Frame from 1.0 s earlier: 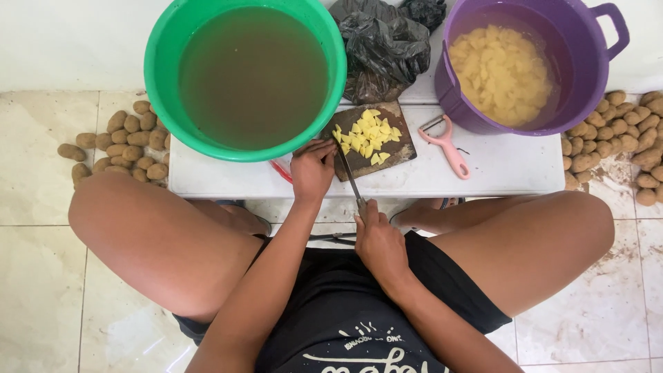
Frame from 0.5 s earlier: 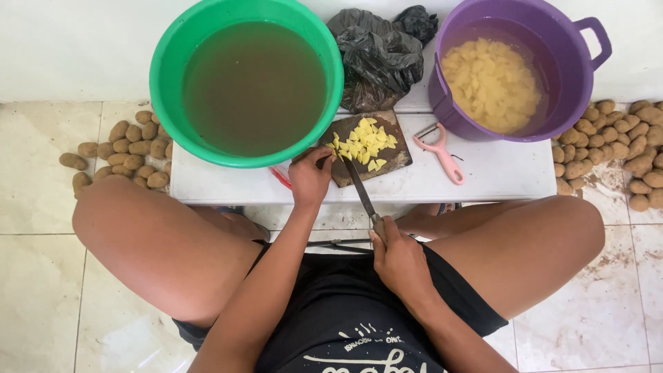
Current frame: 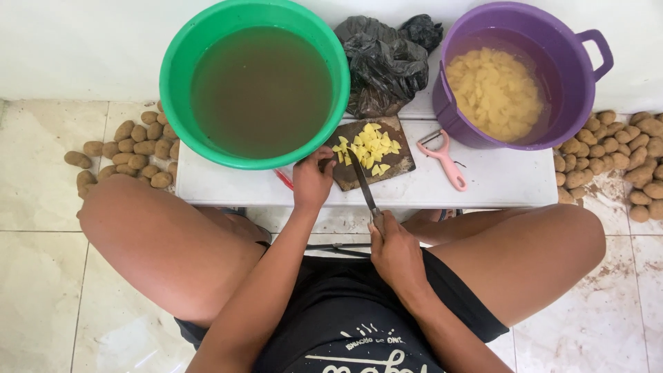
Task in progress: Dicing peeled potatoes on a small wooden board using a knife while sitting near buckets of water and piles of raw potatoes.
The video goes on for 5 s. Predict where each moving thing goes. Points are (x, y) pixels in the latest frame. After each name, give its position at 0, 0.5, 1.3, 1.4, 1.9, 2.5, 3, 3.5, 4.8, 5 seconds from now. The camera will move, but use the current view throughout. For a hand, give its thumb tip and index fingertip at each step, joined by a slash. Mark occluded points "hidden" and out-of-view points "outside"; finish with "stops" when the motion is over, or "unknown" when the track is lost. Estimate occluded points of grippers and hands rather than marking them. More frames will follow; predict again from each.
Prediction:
knife with wooden handle: (370, 200) (409, 196) (454, 199) (473, 188) (544, 128) (546, 121) (549, 134) (550, 122) (537, 132) (559, 125)
small wooden cutting board: (370, 153) (370, 153) (385, 160) (397, 153) (509, 69) (501, 78) (498, 48) (504, 54) (483, 64) (479, 59)
pile of diced potato pieces: (369, 148) (369, 148) (388, 152) (400, 146) (519, 62) (519, 65) (522, 31) (527, 40) hidden hidden
left hand: (334, 161)/(330, 154) (321, 177)/(322, 152) (353, 207)/(330, 177) (352, 204)/(334, 182) (482, 107)/(450, 99) (483, 91)/(452, 94) (467, 75)/(444, 72) (478, 79)/(453, 77) (449, 80)/(423, 83) (443, 86)/(417, 73)
right hand: (370, 227)/(383, 213) (409, 225)/(423, 211) (459, 222)/(464, 203) (481, 220)/(488, 200) (549, 170)/(567, 145) (544, 144)/(551, 137) (566, 156)/(541, 170) (555, 152)/(565, 144) (541, 160)/(555, 147) (558, 153)/(572, 146)

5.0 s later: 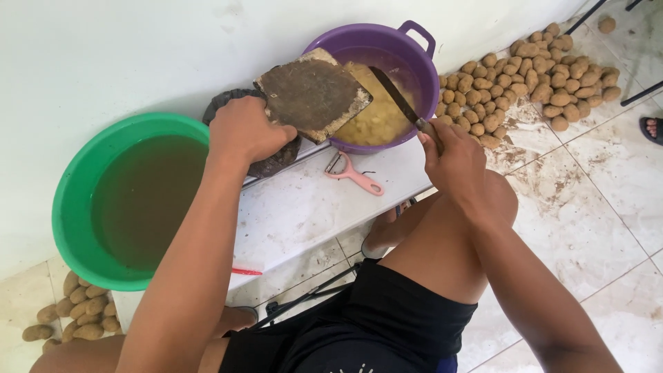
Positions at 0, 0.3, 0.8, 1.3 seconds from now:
knife with wooden handle: (408, 112) (403, 112) (331, 218) (308, 233)
small wooden cutting board: (312, 94) (314, 106) (265, 214) (279, 217)
left hand: (289, 132)/(267, 129) (290, 156)/(267, 148) (238, 279)/(219, 265) (256, 257)/(248, 240)
right hand: (418, 134)/(428, 123) (421, 136)/(419, 123) (342, 247)/(347, 220) (321, 257)/(332, 247)

